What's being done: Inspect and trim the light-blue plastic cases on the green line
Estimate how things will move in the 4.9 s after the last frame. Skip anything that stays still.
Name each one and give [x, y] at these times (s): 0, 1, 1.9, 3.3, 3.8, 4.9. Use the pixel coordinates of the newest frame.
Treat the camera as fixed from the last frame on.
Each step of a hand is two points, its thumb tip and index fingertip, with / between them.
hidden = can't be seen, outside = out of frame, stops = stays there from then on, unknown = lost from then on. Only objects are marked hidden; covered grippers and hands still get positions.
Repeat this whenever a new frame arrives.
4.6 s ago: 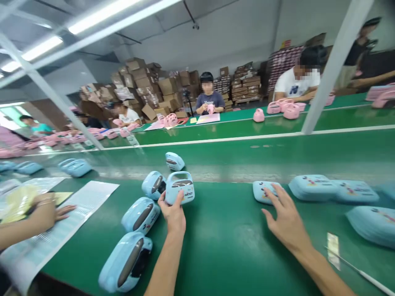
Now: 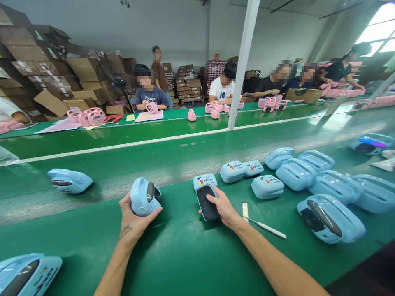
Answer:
light-blue speaker case with handle: [146, 197] [151, 205] [147, 200] [177, 216] [178, 221] [181, 220]
light-blue Mickey front cover: [208, 202] [196, 208] [199, 201] [189, 215] [189, 219] [174, 221]
left hand: [159, 211]/[136, 194] [196, 202]/[193, 193] [149, 213]/[139, 190] [182, 221]/[171, 196] [178, 220]/[177, 200] [167, 212]/[182, 205]
right hand: [204, 196]/[205, 192] [203, 198]/[193, 192] [201, 203]/[195, 190] [182, 235]/[185, 202] [187, 244]/[185, 203] [190, 242]/[190, 196]

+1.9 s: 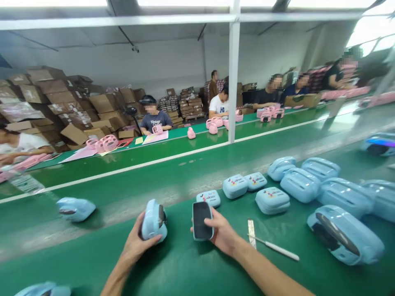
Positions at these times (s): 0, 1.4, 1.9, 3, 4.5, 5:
light-blue speaker case with handle: [154, 221] [181, 237] [183, 243] [186, 241] [186, 248] [182, 248]
light-blue Mickey front cover: [202, 220] [192, 236] [192, 240] [178, 243] [195, 247] [190, 248]
left hand: [156, 235]/[147, 211] [185, 242]/[176, 216] [181, 241]/[181, 220] [172, 233]/[186, 225] [192, 243]/[182, 224] [189, 241]/[180, 223]
right hand: [203, 222]/[198, 209] [187, 258]/[188, 221] [192, 268]/[188, 222] [194, 265]/[192, 215] [193, 277]/[186, 231] [185, 285]/[183, 230]

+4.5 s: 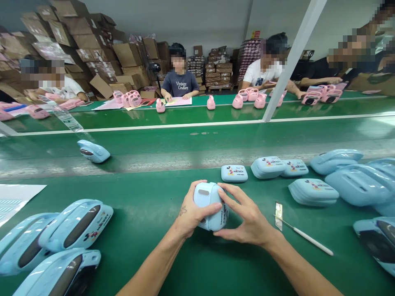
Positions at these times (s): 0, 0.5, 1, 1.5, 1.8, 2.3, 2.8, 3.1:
light-blue speaker case with handle: [210, 206] [206, 204] [211, 199] [218, 201] [216, 196] stops
light-blue Mickey front cover: [222, 208] [217, 207] [215, 205] [220, 215] [213, 204] [214, 209] [215, 207] hidden
left hand: [222, 204]/[207, 184] [219, 201]/[204, 183] [210, 209]/[202, 182] [220, 207]/[212, 187] [207, 192]/[203, 182] [211, 210]/[207, 185] [215, 209]/[208, 185] [205, 196]/[200, 177]
right hand: [216, 230]/[217, 191] [208, 234]/[214, 190] [223, 199]/[224, 174] [219, 204]/[227, 185] [220, 199]/[225, 176] [215, 217]/[215, 182] [216, 210]/[214, 182] [214, 212]/[214, 181]

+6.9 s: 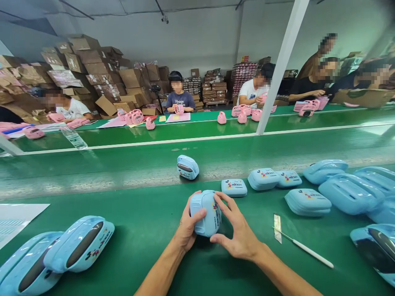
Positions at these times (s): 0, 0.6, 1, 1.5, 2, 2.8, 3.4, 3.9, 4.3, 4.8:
light-blue speaker case with handle: [204, 213] [208, 216] [211, 218] [209, 220] [206, 219] [212, 214] [210, 203] [210, 208] [213, 209] [200, 161]
light-blue Mickey front cover: [215, 214] [213, 218] [216, 220] [219, 222] [216, 222] [215, 229] [209, 215] [212, 221] [214, 221] [197, 167]
left hand: [206, 209]/[200, 193] [205, 211]/[207, 201] [208, 212]/[208, 199] [216, 216]/[206, 199] [213, 212]/[204, 199] [217, 221]/[207, 200] [208, 215]/[203, 198] [218, 225]/[207, 199] [219, 223]/[205, 199] [200, 199]/[193, 188]
right hand: [209, 236]/[213, 197] [213, 238]/[213, 199] [211, 248]/[212, 201] [213, 248]/[213, 205] [208, 251]/[210, 203] [215, 222]/[222, 201] [214, 224]/[216, 192] [216, 222]/[215, 195] [218, 222]/[217, 198] [197, 166]/[205, 156]

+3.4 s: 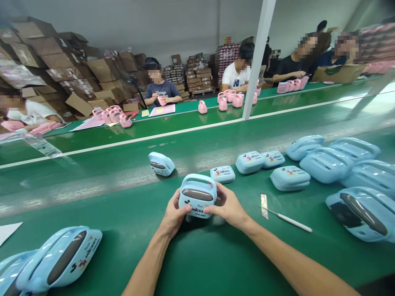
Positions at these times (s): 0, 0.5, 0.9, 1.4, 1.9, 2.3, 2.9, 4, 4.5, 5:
light-blue speaker case with handle: [197, 196] [199, 200] [201, 200] [185, 154] [163, 167] stops
light-blue speaker case with handle: [362, 214] [362, 214] [362, 214] [362, 214] [362, 214] [323, 205] [189, 200] [193, 203] [198, 209] [200, 210]
light-blue Mickey front cover: [197, 207] [201, 212] [203, 211] [183, 161] [174, 167] stops
light-blue Mickey front cover: [223, 173] [223, 173] [223, 173] [223, 173] [223, 173] [223, 173] [215, 175] [202, 203] [205, 210] [204, 213]
left hand: [195, 208]/[191, 192] [206, 215]/[195, 192] [207, 213]/[193, 192] [187, 193]/[180, 183] [194, 194]/[188, 186] [201, 202]/[199, 197] [172, 193]/[189, 190] [193, 206]/[187, 186] [198, 210]/[194, 190] [196, 205]/[198, 193]
right hand: [201, 215]/[203, 184] [204, 212]/[202, 186] [207, 213]/[204, 190] [183, 160]/[190, 149] [302, 173]/[298, 163] [328, 191]/[316, 177] [215, 186]/[209, 168] [197, 221]/[199, 186] [200, 236]/[198, 192] [200, 242]/[196, 195]

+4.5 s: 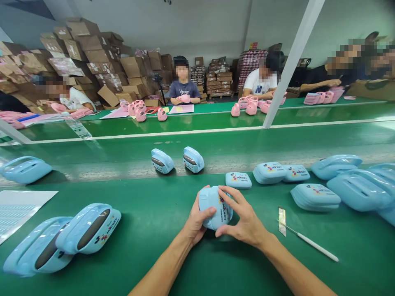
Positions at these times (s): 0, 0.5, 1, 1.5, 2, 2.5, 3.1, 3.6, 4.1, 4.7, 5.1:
light-blue speaker case with handle: [214, 207] [216, 209] [212, 209] [212, 210] [209, 208] [218, 207] [219, 206] [216, 201] [211, 195] [216, 198] [216, 199]
light-blue Mickey front cover: [222, 210] [221, 212] [221, 213] [223, 213] [220, 212] [222, 217] [221, 219] [211, 211] [206, 206] [214, 211] [218, 214]
left hand: [214, 208]/[210, 189] [213, 204]/[213, 192] [218, 205]/[210, 188] [220, 208]/[209, 189] [218, 202]/[206, 188] [218, 219]/[211, 186] [224, 214]/[213, 192] [211, 201]/[205, 186] [196, 191]/[199, 189] [216, 203]/[204, 185] [221, 209]/[206, 187]
right hand: [213, 235]/[217, 191] [213, 240]/[215, 193] [214, 237]/[215, 197] [217, 234]/[216, 199] [210, 236]/[213, 196] [223, 206]/[223, 186] [222, 207]/[223, 193] [220, 206]/[224, 182] [213, 218]/[218, 186] [221, 214]/[220, 190] [224, 213]/[220, 186]

